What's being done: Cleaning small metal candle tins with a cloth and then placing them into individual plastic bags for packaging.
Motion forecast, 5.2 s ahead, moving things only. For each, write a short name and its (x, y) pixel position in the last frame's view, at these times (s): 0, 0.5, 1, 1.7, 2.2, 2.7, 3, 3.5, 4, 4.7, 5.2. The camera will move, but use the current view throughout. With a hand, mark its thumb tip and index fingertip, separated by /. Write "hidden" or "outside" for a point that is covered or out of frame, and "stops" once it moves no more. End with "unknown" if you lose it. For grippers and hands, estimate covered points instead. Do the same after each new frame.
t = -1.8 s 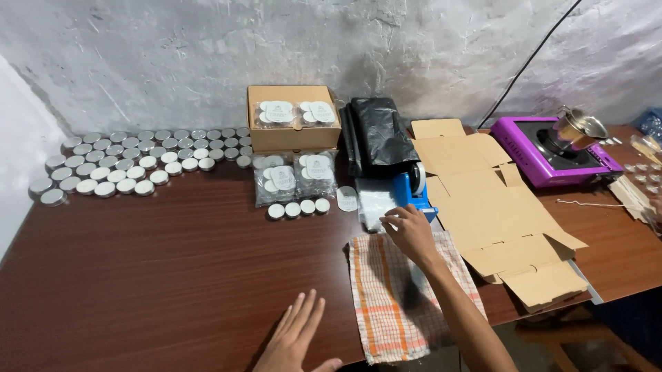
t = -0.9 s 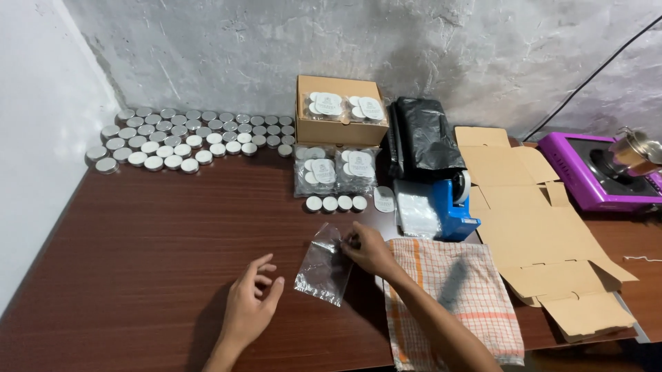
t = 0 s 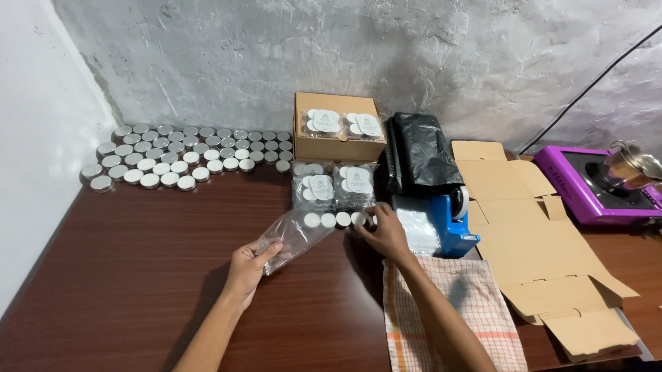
clear plastic bag: (295, 237) (305, 244) (307, 248) (304, 239) (316, 251) (305, 240) (309, 244) (304, 241) (317, 257) (297, 241) (304, 245)
small metal candle tin: (358, 218) (344, 224) (322, 253) (293, 256) (301, 268) (297, 266) (299, 268) (295, 267) (303, 277) (289, 267) (292, 271)
small metal candle tin: (343, 219) (343, 219) (343, 219) (348, 214) (336, 244) (306, 246) (304, 247) (285, 248) (298, 257) (277, 251) (283, 254)
small metal candle tin: (328, 220) (328, 220) (328, 220) (328, 220) (328, 220) (328, 220) (329, 221) (336, 220) (340, 251) (303, 254) (308, 259)
small metal candle tin: (311, 220) (311, 220) (311, 220) (311, 220) (311, 220) (311, 220) (311, 220) (311, 220) (311, 220) (318, 227) (346, 217)
left hand: (281, 245)/(281, 240) (291, 253)/(297, 250) (293, 255)/(303, 240) (282, 246)/(295, 236) (295, 253)/(311, 244) (291, 256)/(296, 246) (293, 257)/(299, 243) (294, 256)/(304, 240) (303, 268)/(310, 250) (287, 255)/(295, 236) (293, 259)/(303, 241)
right hand: (357, 225)/(366, 211) (345, 237)/(341, 216) (339, 253)/(322, 221) (348, 225)/(350, 211) (346, 256)/(331, 233) (337, 229)/(335, 211) (332, 233)/(337, 216) (332, 230)/(338, 212) (348, 265)/(332, 245) (332, 245)/(322, 227) (345, 229)/(341, 207)

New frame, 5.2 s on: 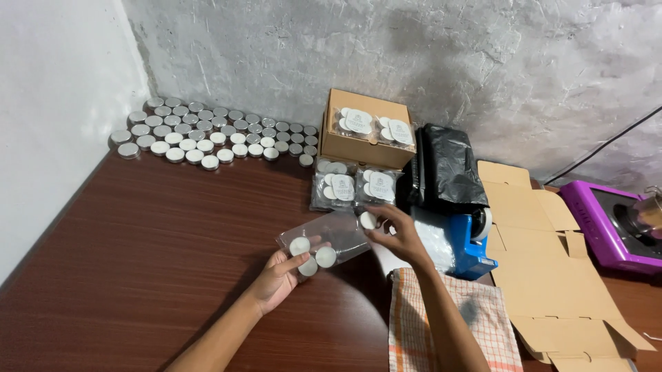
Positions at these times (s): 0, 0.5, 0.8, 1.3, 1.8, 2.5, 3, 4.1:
clear plastic bag: (323, 242) (327, 252) (327, 251) (328, 253) (350, 262) stops
small metal candle tin: (326, 256) (332, 266) (331, 266) (333, 267) hidden hidden hidden hidden
small metal candle tin: (368, 220) (347, 246) (342, 246) (327, 247) hidden hidden hidden hidden
left hand: (311, 254)/(322, 237) (317, 262)/(326, 252) (316, 261)/(324, 243) (318, 263)/(323, 251) (323, 275)/(329, 255) (341, 285)/(343, 274) (341, 283)/(343, 271) (343, 285)/(344, 263)
right hand: (365, 232)/(363, 208) (354, 258)/(344, 233) (356, 253)/(354, 234) (361, 248)/(345, 242) (367, 263)/(367, 253) (403, 235)/(400, 207) (394, 237)/(398, 225) (418, 228)/(412, 222)

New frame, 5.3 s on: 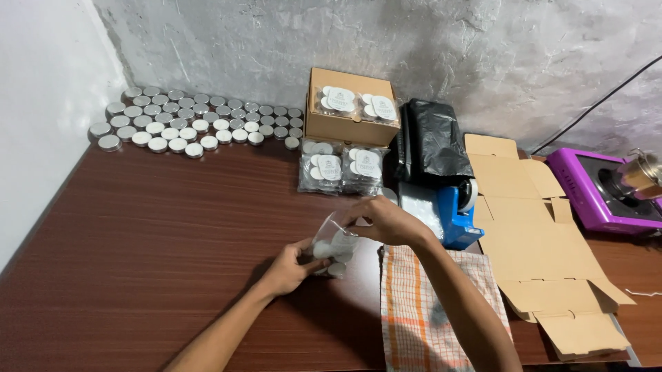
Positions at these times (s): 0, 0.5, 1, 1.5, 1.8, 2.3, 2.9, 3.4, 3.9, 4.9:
clear plastic bag: (334, 246) (331, 245) (326, 239) (338, 242) (345, 257) (340, 265) (344, 267) (343, 278) stops
white paper label: (342, 241) (333, 250) (328, 248) hidden hidden hidden hidden hidden hidden hidden
left hand: (334, 262)/(334, 248) (329, 260)/(329, 246) (323, 251)/(325, 237) (332, 252)/(331, 232) (326, 259)/(329, 254) (321, 269)/(324, 265) (320, 276)/(320, 285) (335, 293)/(335, 267) (326, 288)/(327, 274) (330, 290)/(333, 277)
right hand: (346, 231)/(340, 228) (336, 235)/(333, 231) (349, 240)/(352, 203) (354, 242)/(352, 235) (370, 256)/(364, 252) (376, 291)/(368, 262) (370, 269)/(372, 256) (355, 286)/(358, 272) (468, 214)/(470, 234) (473, 224)/(476, 224)

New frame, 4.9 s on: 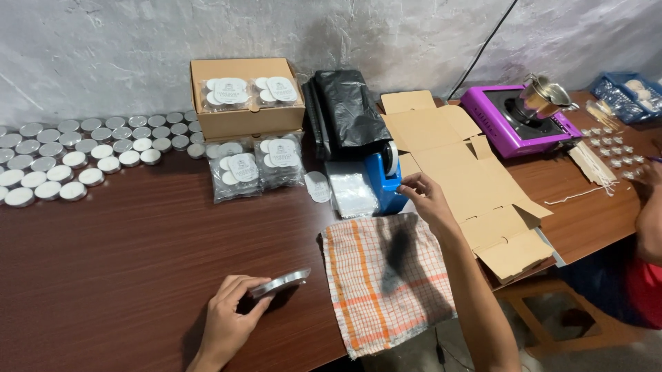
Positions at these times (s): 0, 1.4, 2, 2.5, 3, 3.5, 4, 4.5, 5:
clear plastic bag: (280, 283) (280, 288) (280, 295) (290, 297) (219, 189) (236, 166) stops
white paper label: hidden hidden hidden hidden (222, 187) (240, 164) stops
orange checked cloth: (387, 281) (387, 281) (387, 281) (387, 281) (387, 281) (387, 281) (311, 297) (273, 287) (273, 287)
small metal candle tin: (72, 190) (72, 190) (72, 190) (72, 190) (72, 190) (72, 190) (72, 190) (72, 190) (80, 202)
left hand: (271, 298)/(270, 284) (268, 300)/(267, 290) (277, 309)/(277, 307) (272, 316)/(278, 307) (212, 188)/(205, 186) (223, 158)/(197, 159) (277, 335)/(268, 296) (105, 212)/(81, 197) (89, 215)/(81, 202)
right hand: (399, 186)/(401, 186) (390, 231)/(383, 213) (282, 280)/(284, 283) (290, 265)/(291, 265) (312, 258)/(310, 247) (344, 273)/(345, 251) (285, 312)/(298, 262) (292, 254)/(290, 223) (292, 257)/(291, 228)

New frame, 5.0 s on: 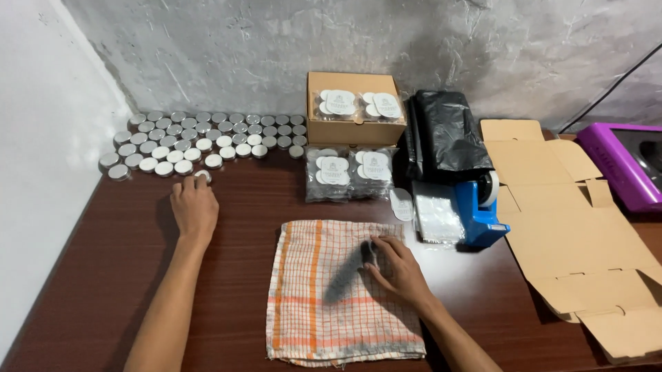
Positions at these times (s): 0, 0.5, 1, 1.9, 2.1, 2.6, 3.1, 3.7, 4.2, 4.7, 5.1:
small metal candle tin: (203, 178) (295, 244) (337, 257) (361, 249) (338, 288) (349, 263) (351, 260) (334, 301) (368, 207) stops
small metal candle tin: (183, 166) (183, 166) (183, 166) (183, 166) (183, 166) (183, 166) (183, 166) (183, 166) (183, 166) (183, 166) (214, 166)
left hand: (207, 190)/(203, 178) (303, 255)/(298, 242) (330, 318)/(307, 262) (333, 337)/(302, 265) (331, 336)/(302, 264) (333, 339)/(299, 264) (335, 338)/(300, 264) (334, 339)/(299, 264) (331, 329)/(302, 263) (221, 197)/(207, 181) (220, 174)/(212, 167)
right hand: (368, 266)/(372, 237) (371, 264)/(372, 240) (336, 270)/(342, 253) (354, 257)/(367, 242) (332, 300)/(336, 279) (348, 271)/(351, 253) (345, 263)/(351, 250) (325, 314)/(337, 295) (360, 211)/(368, 201) (369, 225)/(375, 221) (370, 229)/(375, 222)

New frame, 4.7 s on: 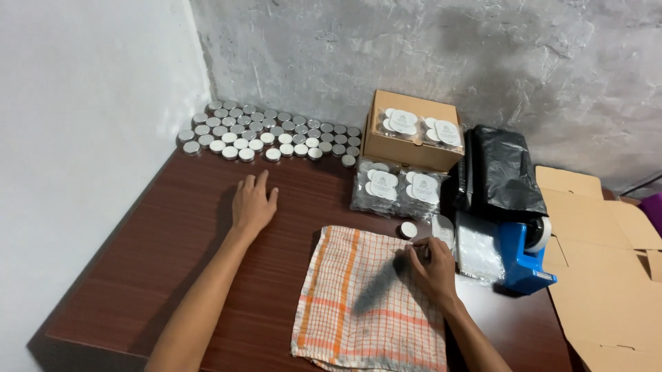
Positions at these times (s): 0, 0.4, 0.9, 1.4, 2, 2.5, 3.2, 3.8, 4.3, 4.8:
small metal candle tin: (246, 154) (272, 162) (343, 239) (368, 262) (360, 304) (390, 268) (396, 265) (362, 301) (396, 258) (367, 298)
left hand: (275, 190)/(265, 173) (278, 169)/(272, 162) (348, 252)/(343, 231) (366, 322)/(348, 251) (359, 333)/(344, 252) (362, 337)/(344, 251) (346, 351)/(340, 261) stops
right hand: (407, 246)/(414, 245) (409, 251)/(415, 245) (410, 250)/(417, 246) (366, 272)/(370, 252) (352, 320)/(362, 294) (383, 274)/(393, 263) (389, 273)/(401, 254) (357, 314)/(365, 296) (389, 263)/(397, 253) (362, 310)/(368, 293)

